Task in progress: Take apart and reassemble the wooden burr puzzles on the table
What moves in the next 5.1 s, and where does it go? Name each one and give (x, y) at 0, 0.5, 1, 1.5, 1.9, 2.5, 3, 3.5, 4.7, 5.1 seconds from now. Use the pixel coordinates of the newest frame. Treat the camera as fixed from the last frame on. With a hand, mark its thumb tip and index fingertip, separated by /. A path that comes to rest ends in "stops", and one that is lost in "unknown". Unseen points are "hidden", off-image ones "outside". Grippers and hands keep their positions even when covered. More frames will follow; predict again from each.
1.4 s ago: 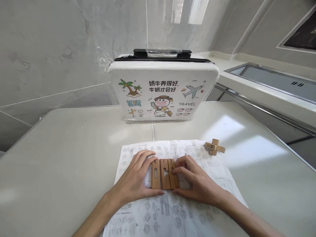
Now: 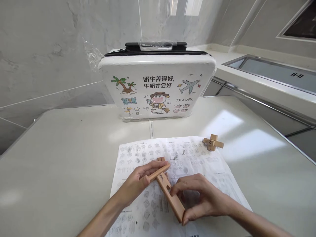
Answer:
reddish wooden slat with closed slot: (159, 172) (163, 180) (168, 188) (173, 188) (173, 189) (172, 189) (173, 191) (179, 165) (182, 159) (172, 178)
reddish wooden slat with side notch: (162, 163) (162, 163) (162, 163) hidden hidden hidden hidden (167, 179) (162, 186) (154, 187)
reddish wooden slat marked 3: (170, 196) (170, 190) (164, 183) (165, 182) (166, 183) (167, 184) (168, 186) (174, 162) (176, 156) (174, 180)
left hand: (151, 181)/(169, 166) (156, 203)/(172, 170) (165, 226)/(174, 171) (175, 225)/(174, 172) (178, 225)/(172, 169) (177, 225)/(171, 169) (179, 225)/(172, 168) (161, 177)/(169, 162) (161, 182)/(163, 184) (152, 178)/(148, 185)
right hand: (181, 232)/(171, 201) (182, 219)/(172, 189) (178, 196)/(181, 184) (175, 187)/(174, 187) (178, 189)/(182, 192) (179, 189)/(182, 191) (178, 189)/(178, 192) (183, 163)/(182, 170) (186, 159)/(185, 166) (177, 181)/(175, 184)

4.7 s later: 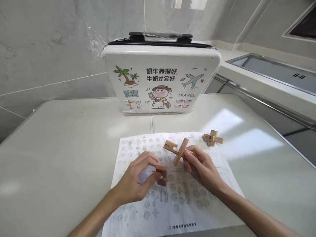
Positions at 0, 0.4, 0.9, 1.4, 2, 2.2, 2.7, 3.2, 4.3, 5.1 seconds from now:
reddish wooden slat with closed slot: (181, 152) (170, 170) hidden hidden (165, 178) (167, 175) (166, 172) (164, 173) (194, 132) (199, 133)
reddish wooden slat with side notch: (161, 175) (155, 175) (163, 186) (162, 187) (167, 185) (168, 181) (167, 180) (166, 179) (197, 131) (198, 130)
reddish wooden slat marked 3: (176, 149) (172, 172) (173, 180) (171, 184) (172, 180) (165, 178) (164, 175) (164, 174) (194, 134) (199, 133)
left hand: (160, 173)/(162, 174) (153, 167)/(148, 175) (160, 172)/(153, 179) (163, 167)/(155, 177) (166, 167)/(168, 164) (169, 180)/(169, 159) (174, 200)/(168, 159) (173, 201)/(168, 162) (159, 162)/(157, 149) (160, 164)/(160, 153)
right hand: (185, 152)/(184, 159) (175, 173)/(173, 176) (173, 182)/(169, 182) (172, 185)/(168, 184) (173, 182)/(171, 184) (174, 180)/(172, 180) (175, 177)/(170, 175) (177, 175)/(174, 176) (195, 140)/(199, 147) (200, 137)/(203, 138)

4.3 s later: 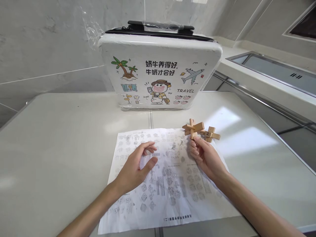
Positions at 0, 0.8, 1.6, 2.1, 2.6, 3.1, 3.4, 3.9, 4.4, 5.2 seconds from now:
pale wooden notched bar: (210, 134) (210, 134) (210, 134) (210, 134) (210, 134) (210, 134) (210, 134) (210, 134) (210, 134) (209, 128)
left hand: (156, 157)/(155, 144) (158, 159)/(157, 149) (148, 151)/(136, 162) (127, 140)/(111, 151) (118, 136)/(103, 147) (116, 136)/(103, 148) (116, 135)/(103, 148) (120, 134)/(106, 147) stops
right hand: (193, 136)/(196, 143) (198, 133)/(200, 134) (187, 140)/(192, 150) (185, 140)/(190, 148) (184, 138)/(184, 144) (184, 139)/(187, 146) (186, 138)/(190, 147) (186, 142)/(193, 149) (194, 137)/(201, 145) (209, 128)/(211, 141)

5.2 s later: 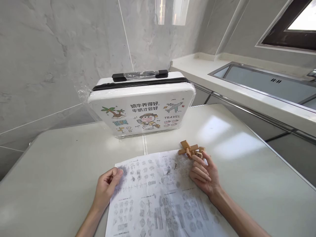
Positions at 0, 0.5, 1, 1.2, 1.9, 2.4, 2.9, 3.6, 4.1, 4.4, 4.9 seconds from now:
pale wooden notched key bar: hidden hidden (208, 165) (182, 175) (148, 179) (153, 184) (154, 182) (161, 186) (162, 177) stops
pale wooden notched bar: (201, 151) (203, 151) (209, 163) (181, 173) (147, 180) (152, 186) (153, 183) (155, 188) (156, 187) (156, 186) (157, 192)
pale wooden notched bar with black mark: hidden hidden (206, 165) (179, 176) (143, 179) (148, 187) (148, 186) (152, 190) (153, 192) (153, 192) (154, 197)
left hand: (120, 170)/(109, 184) (120, 170)/(109, 184) (129, 177)/(115, 191) (145, 189)/(141, 193) (153, 195)/(150, 169) (158, 203)/(153, 178) (158, 200)/(152, 172) (162, 204)/(157, 175) (162, 202)/(156, 174) (163, 203)/(157, 174) (163, 213)/(160, 178)
right hand: (201, 151)/(205, 166) (201, 150)/(202, 159) (190, 164)/(191, 176) (170, 182)/(177, 196) (149, 187)/(155, 198) (153, 195)/(160, 193) (160, 190)/(159, 190) (166, 188)/(159, 184) (169, 180)/(164, 174) (168, 180)/(164, 174) (163, 193)/(158, 189)

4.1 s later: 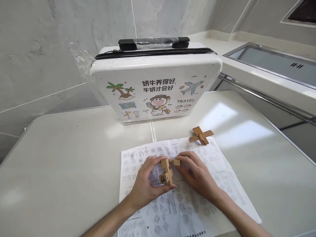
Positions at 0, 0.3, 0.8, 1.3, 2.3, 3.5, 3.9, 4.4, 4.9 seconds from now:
pale wooden notched key bar: (174, 162) (175, 162) (176, 163) (176, 163) (174, 160) (175, 168) (172, 169) (172, 172) (155, 160)
pale wooden notched bar: (167, 172) (167, 171) (170, 177) (174, 190) (162, 169) (164, 171) (160, 173) (160, 174) (143, 164)
pale wooden notched bar with black mark: (165, 177) (165, 177) (166, 182) (164, 181) (171, 165) (168, 168) (166, 171) (166, 172) (148, 162)
left hand: (177, 187)/(168, 159) (177, 188)/(168, 159) (179, 197)/(173, 163) (180, 217)/(179, 176) (170, 175)/(160, 161) (169, 175)/(169, 157) (171, 178)/(170, 158) (173, 180)/(171, 161) (160, 168)/(148, 148)
right hand: (180, 165)/(175, 160) (178, 166)/(174, 160) (175, 179)/(170, 174) (174, 186)/(167, 178) (178, 167)/(181, 171) (174, 176)/(172, 165) (174, 176)/(171, 167) (175, 175)/(172, 172) (177, 171)/(174, 170)

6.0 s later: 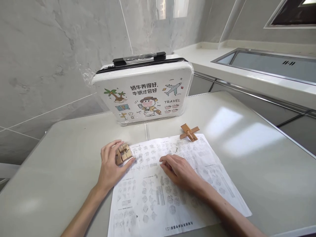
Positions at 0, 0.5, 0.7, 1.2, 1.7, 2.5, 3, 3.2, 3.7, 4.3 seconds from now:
reddish wooden slat with closed slot: (190, 133) (190, 133) (190, 133) (190, 133) (181, 136) (152, 193) (151, 175) (152, 173) stops
reddish wooden slat with side notch: (189, 132) (189, 132) (189, 132) (189, 132) (184, 136) (159, 188) (151, 172) (153, 171) (152, 171) (155, 171)
reddish wooden slat marked 3: (190, 133) (190, 133) (190, 133) (190, 133) (182, 136) (154, 190) (151, 174) stops
left hand: (134, 156)/(125, 143) (146, 183)/(133, 188) (136, 171)/(130, 180) (134, 166)/(129, 177) (134, 164)/(128, 175) (138, 230)/(158, 169) (156, 195)/(149, 158) (158, 191)/(150, 158) (158, 190)/(150, 157) (160, 191)/(153, 157)
right hand: (164, 164)/(161, 166) (172, 147)/(172, 155) (184, 138)/(180, 146) (189, 137)/(187, 139) (179, 143)/(177, 148) (159, 201)/(167, 213) (158, 166)/(165, 181) (159, 165)/(157, 171) (159, 167)/(159, 170) (159, 166)/(162, 171)

